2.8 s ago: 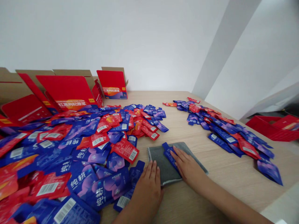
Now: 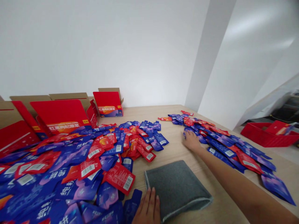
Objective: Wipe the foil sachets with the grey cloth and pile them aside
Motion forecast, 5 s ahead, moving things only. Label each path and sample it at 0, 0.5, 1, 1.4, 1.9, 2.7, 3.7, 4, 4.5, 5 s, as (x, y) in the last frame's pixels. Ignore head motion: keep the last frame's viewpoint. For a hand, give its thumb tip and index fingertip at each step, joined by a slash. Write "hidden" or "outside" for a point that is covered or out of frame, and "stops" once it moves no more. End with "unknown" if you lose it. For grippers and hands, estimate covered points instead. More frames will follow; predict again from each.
folded grey cloth: (177, 187) (176, 185) (177, 185) (177, 185) (169, 188) (170, 189) (169, 188) (179, 186) (170, 189) (177, 187)
blue foil sachet: (188, 133) (183, 134) (175, 141) (175, 141) (173, 179) (177, 179) (177, 175) (167, 183) (173, 164) (167, 177)
left hand: (151, 207)/(158, 197) (159, 219)/(159, 197) (162, 220)/(160, 197) stops
right hand: (186, 140)/(184, 131) (180, 144)/(179, 141) (174, 144)/(180, 135) (182, 146)/(181, 145) (174, 179)/(166, 168) (180, 180)/(169, 174) (184, 189)/(173, 175) (172, 212)/(162, 196) (179, 184)/(169, 176) (179, 203)/(164, 192)

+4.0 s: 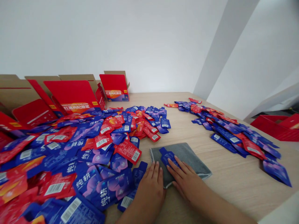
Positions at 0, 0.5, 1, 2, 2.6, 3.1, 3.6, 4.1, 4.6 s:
folded grey cloth: (179, 162) (171, 164) (178, 163) (177, 165) (175, 163) (174, 162) (174, 162) (170, 161) (170, 161)
blue foil sachet: (169, 159) (175, 145) (169, 155) (163, 121) hidden hidden hidden hidden hidden
small heap of red and blue sachets: (225, 127) (225, 127) (225, 127) (225, 127) (225, 127) (219, 125) (206, 118) (206, 118) (203, 118)
large heap of red and blue sachets: (85, 151) (85, 151) (85, 151) (85, 151) (85, 151) (85, 151) (85, 151) (85, 151) (89, 137)
left hand: (162, 185)/(162, 169) (162, 185)/(162, 169) (162, 186)/(162, 169) (156, 175)/(159, 169) (154, 173)/(159, 168) (163, 182)/(159, 168) (160, 179)/(159, 169) (152, 185)/(152, 171) (141, 143)/(145, 134)
right hand: (172, 180)/(164, 168) (180, 160)/(171, 154) (178, 174)/(166, 165) (165, 119)/(163, 116) (217, 135)/(217, 126) (227, 132)/(232, 127) (200, 122)/(206, 119) (186, 122)/(185, 116) (156, 114)/(157, 112)

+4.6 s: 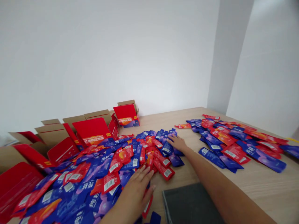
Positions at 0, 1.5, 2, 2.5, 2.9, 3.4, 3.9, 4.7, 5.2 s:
blue foil sachet: outside outside outside outside (256, 165) (218, 161) stops
small heap of red and blue sachets: (227, 142) (227, 142) (227, 142) (227, 142) (229, 139) (224, 138) (221, 141) (213, 147) (212, 146)
large heap of red and blue sachets: (100, 177) (92, 178) (103, 174) (118, 164) (116, 161) (124, 153) (126, 153) stops
few overlapping blue sachets: (292, 151) (292, 151) (292, 151) (292, 151) (292, 151) (292, 151) (292, 151) (292, 151) (275, 148)
left hand: (152, 186)/(156, 172) (144, 156)/(138, 146) (172, 174)/(170, 163) (175, 178)/(174, 167) (167, 162)/(163, 154) (165, 148)/(159, 143) (214, 157)/(200, 140) (199, 161)/(192, 151) (187, 153)/(181, 145)
right hand: (168, 140)/(169, 136) (143, 144)/(142, 143) unknown

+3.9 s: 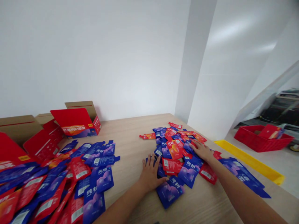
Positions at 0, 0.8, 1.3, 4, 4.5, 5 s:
small heap of red and blue sachets: (180, 152) (171, 163) (171, 162) (167, 156) (170, 164) (164, 157)
few overlapping blue sachets: (243, 175) (243, 175) (217, 159) hidden hidden hidden
left hand: (169, 179)/(160, 156) (152, 190)/(149, 174) (143, 176)/(139, 164) (141, 181)/(138, 165) (144, 179)/(138, 163) (144, 179)/(138, 163)
right hand: (190, 143)/(192, 140) (171, 157)/(170, 150) (212, 158)/(211, 153) unknown

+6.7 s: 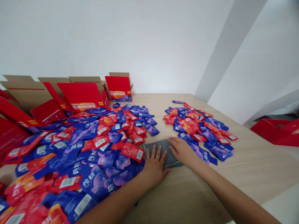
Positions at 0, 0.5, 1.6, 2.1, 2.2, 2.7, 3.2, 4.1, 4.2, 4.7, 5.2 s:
folded grey cloth: (163, 154) (166, 153) (161, 154) (168, 152) (168, 151) (160, 153) (168, 153) (168, 152) (168, 153) (169, 154) (166, 155)
blue foil sachet: (201, 153) (195, 147) (170, 145) (159, 148) (159, 147) (166, 148) (163, 150) (161, 152) (161, 151) (163, 148) (155, 129)
left hand: (172, 170)/(166, 153) (165, 176)/(163, 160) (158, 168)/(159, 161) (159, 167)/(159, 160) (159, 167)/(158, 160) (162, 172)/(163, 162) (160, 169)/(162, 163) stops
right hand: (172, 146)/(167, 140) (197, 150)/(191, 144) (173, 149)/(167, 144) (160, 155)/(154, 148) (161, 156)/(155, 150) (169, 152)/(162, 140) (166, 159)/(160, 151) (165, 164)/(158, 155) (164, 163)/(156, 156) (163, 161)/(157, 153) (156, 128)/(156, 124)

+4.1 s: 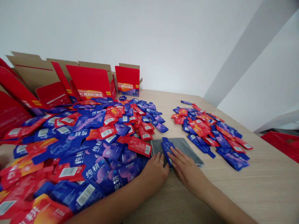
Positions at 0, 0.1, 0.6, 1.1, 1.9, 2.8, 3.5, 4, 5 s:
folded grey cloth: (177, 152) (177, 153) (178, 154) (174, 155) (177, 155) (177, 155) (169, 155) (177, 154) (176, 154)
blue foil sachet: (169, 151) (168, 150) (171, 147) (163, 126) stops
red foil sachet: hidden hidden hidden (177, 117) (178, 119) (169, 151) (177, 143) (168, 151) (167, 143)
left hand: (168, 170)/(168, 163) (167, 170)/(167, 163) (167, 172)/(167, 163) (168, 171)/(167, 164) (168, 172)/(168, 164) (169, 172)/(167, 164) (169, 172)/(168, 164) (169, 173)/(167, 164) (168, 173)/(166, 170)
right hand: (175, 165)/(167, 155) (172, 163)/(164, 155) (171, 161)/(164, 152) (167, 125)/(166, 121) (179, 125)/(175, 118) (170, 148)/(167, 139) (181, 150)/(175, 140) (172, 154)/(165, 146) (173, 153)/(165, 147)

